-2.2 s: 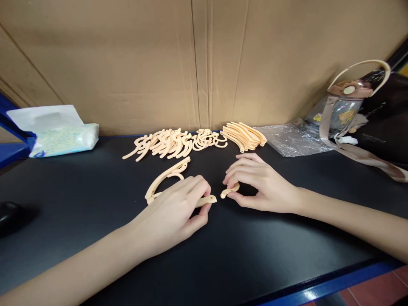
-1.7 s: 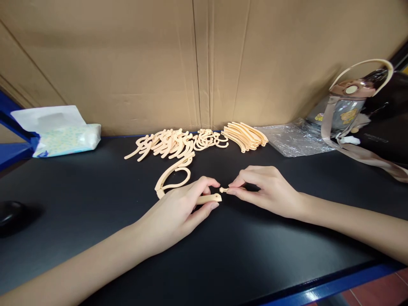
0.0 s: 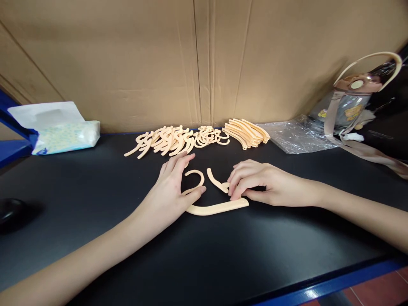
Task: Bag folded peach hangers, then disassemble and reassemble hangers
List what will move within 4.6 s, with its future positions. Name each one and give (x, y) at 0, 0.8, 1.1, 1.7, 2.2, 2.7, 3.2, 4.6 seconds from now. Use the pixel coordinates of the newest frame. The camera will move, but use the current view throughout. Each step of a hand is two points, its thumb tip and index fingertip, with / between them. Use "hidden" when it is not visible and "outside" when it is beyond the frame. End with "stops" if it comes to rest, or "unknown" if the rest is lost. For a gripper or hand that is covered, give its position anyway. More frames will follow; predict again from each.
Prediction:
peach folding hanger: (199, 200) (209, 193) (225, 189) (218, 196) (152, 173) (152, 171) (166, 171) (166, 171)
left hand: (203, 184)/(196, 157) (185, 179)/(199, 168) (207, 191)/(211, 180) (216, 216)/(220, 176) (150, 184)/(158, 164) (150, 179)/(155, 156) (165, 162)/(166, 152) (192, 163)/(193, 162)
right hand: (240, 193)/(237, 206) (244, 178)/(224, 184) (235, 174)/(229, 171) (233, 215)/(216, 181) (231, 193)/(222, 179) (232, 193)/(223, 179) (231, 193)/(223, 180) (232, 175)/(227, 148)

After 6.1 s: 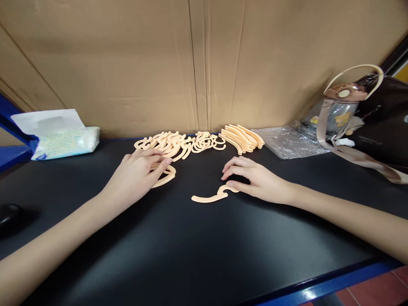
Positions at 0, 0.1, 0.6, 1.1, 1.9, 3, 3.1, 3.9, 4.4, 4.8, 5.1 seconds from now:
peach hanger end clip: hidden hidden (154, 153) (161, 148) (227, 191) stops
peach hanger hook: hidden hidden hidden hidden hidden hidden hidden (195, 136) (185, 125) (197, 122) (214, 158)
left hand: (171, 159)/(168, 168) (171, 159)/(168, 168) (169, 157)/(168, 159) (169, 152)/(177, 145) (197, 183)/(198, 166) (212, 211)/(217, 188) (210, 210)/(216, 188) (210, 209)/(215, 189) (210, 210)/(216, 189) (208, 208)/(213, 191) (206, 201)/(213, 196)
right hand: (227, 185)/(223, 183) (227, 185)/(223, 183) (227, 185)/(223, 183) (226, 182)/(221, 169) (226, 178)/(220, 177) (202, 152)/(202, 150) (200, 151)/(202, 151) (195, 136)/(199, 141) (183, 116)/(189, 127) (208, 123)/(209, 127) (227, 161)/(230, 165)

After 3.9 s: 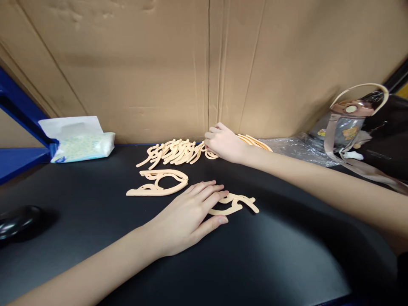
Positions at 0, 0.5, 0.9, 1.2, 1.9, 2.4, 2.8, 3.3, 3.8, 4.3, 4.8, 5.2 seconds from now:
peach hanger end clip: (230, 209) (230, 209) (230, 209) (229, 206) (231, 205) (235, 203) (236, 203) (235, 205) (235, 207) (248, 218) (225, 241) (225, 241)
peach hanger hook: (207, 144) (199, 134) (213, 132) (229, 167) (234, 187) (234, 187) (234, 187) (234, 187) (234, 187) (234, 187) (234, 187) (232, 212)
peach hanger arm: hidden hidden hidden hidden hidden hidden hidden hidden (253, 166) (229, 183) (239, 186) (223, 185)
peach hanger arm: hidden hidden hidden hidden hidden hidden hidden hidden (255, 165) (230, 179) (239, 181) (225, 182)
left hand: (227, 218)/(229, 197) (226, 219)/(230, 198) (223, 217)/(227, 200) (221, 209)/(228, 205) (220, 207)/(229, 196) (223, 213)/(230, 202) (223, 212)/(230, 203) (224, 212)/(231, 203) (224, 213)/(232, 207) (223, 213)/(235, 214) (211, 187)/(214, 190) (212, 191)/(216, 186)
right hand: (207, 144)/(210, 149) (199, 125)/(202, 135) (223, 133)/(223, 136) (242, 170)/(243, 174) (250, 166)/(246, 167) (255, 143)/(258, 141) (242, 140)/(250, 135) (246, 140)/(249, 133) (242, 157)/(242, 142) (234, 185)/(235, 171) (244, 182)/(242, 180) (235, 216)/(230, 213)

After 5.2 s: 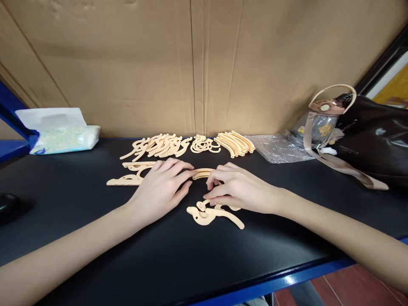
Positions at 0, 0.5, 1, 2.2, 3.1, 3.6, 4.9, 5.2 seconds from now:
peach hanger hook: (208, 201) (212, 174) (216, 169) (211, 179) (208, 184) (208, 181) stops
peach hanger arm: (201, 176) (212, 191) (199, 184) (143, 234) (174, 200) (178, 201) (177, 195) (177, 195)
left hand: (190, 181)/(196, 177) (190, 182)/(189, 186) (181, 167)/(182, 167) (198, 180)/(192, 212) (201, 197)/(202, 196) (205, 196)/(196, 198) (202, 192)/(194, 193) (202, 191)/(195, 193)
right hand: (210, 204)/(207, 202) (214, 179)/(212, 181) (219, 171)/(212, 174) (212, 186)/(204, 189) (206, 202)/(204, 195) (205, 201)/(204, 192) (207, 193)/(203, 186) (207, 197)/(203, 188)

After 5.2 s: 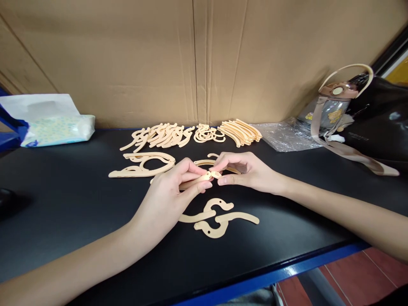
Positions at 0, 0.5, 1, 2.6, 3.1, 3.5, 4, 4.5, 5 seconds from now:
peach hanger hook: (216, 167) (216, 169) (216, 175) (198, 162) (198, 161) (198, 161) (196, 154) (190, 151) (193, 154)
peach hanger arm: (185, 184) (185, 185) (188, 188) (173, 209) (173, 208) (173, 209) (176, 202) (172, 204) (169, 201)
peach hanger arm: (206, 162) (206, 162) (206, 162) (206, 162) (206, 162) (206, 162) (219, 163) (223, 169) (221, 177)
left hand: (212, 180)/(204, 182) (212, 181)/(204, 184) (215, 185)/(209, 188) (203, 178)/(203, 182) (205, 178)/(204, 183) (205, 178)/(204, 182) (203, 173)/(204, 171) (200, 169)/(199, 170) (202, 168)/(200, 177)
right hand: (217, 185)/(212, 177) (218, 189)/(214, 180) (216, 191)/(212, 188) unknown

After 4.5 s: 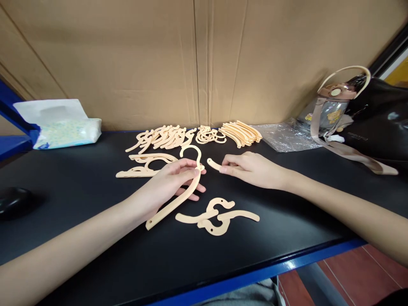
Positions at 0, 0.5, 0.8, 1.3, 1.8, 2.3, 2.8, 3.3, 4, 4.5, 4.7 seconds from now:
peach hanger hook: (193, 152) (197, 154) (200, 157) (204, 161) (210, 166) (204, 159) (199, 155) (203, 153) (229, 147) (236, 149) (237, 149)
peach hanger arm: (177, 201) (175, 199) (176, 200) (175, 201) (178, 207) (175, 205) (174, 208) (176, 201) (213, 167) (224, 173) (225, 174)
peach hanger arm: (224, 169) (223, 176) (224, 177) (225, 179) (226, 178) (225, 179) (224, 180) (222, 181) (246, 158) (256, 166) (257, 166)
left hand: (203, 169)/(202, 170) (205, 168)/(203, 176) (206, 168)/(210, 176) (208, 171)/(213, 180) (214, 178)/(219, 181) (207, 172)/(211, 172) (209, 172)/(204, 177) (212, 174)/(207, 176) (206, 176)/(206, 168) (211, 183)/(217, 179) (210, 186)/(217, 182)
right hand: (220, 168)/(228, 174) (217, 186)/(224, 185) (218, 190)/(220, 185) (220, 191)/(213, 186) (220, 191)/(213, 187) (221, 193)/(216, 189) (218, 191)/(215, 190) (215, 189)/(213, 189) (239, 158)/(253, 159) (253, 167)/(255, 169) (257, 166)/(257, 170)

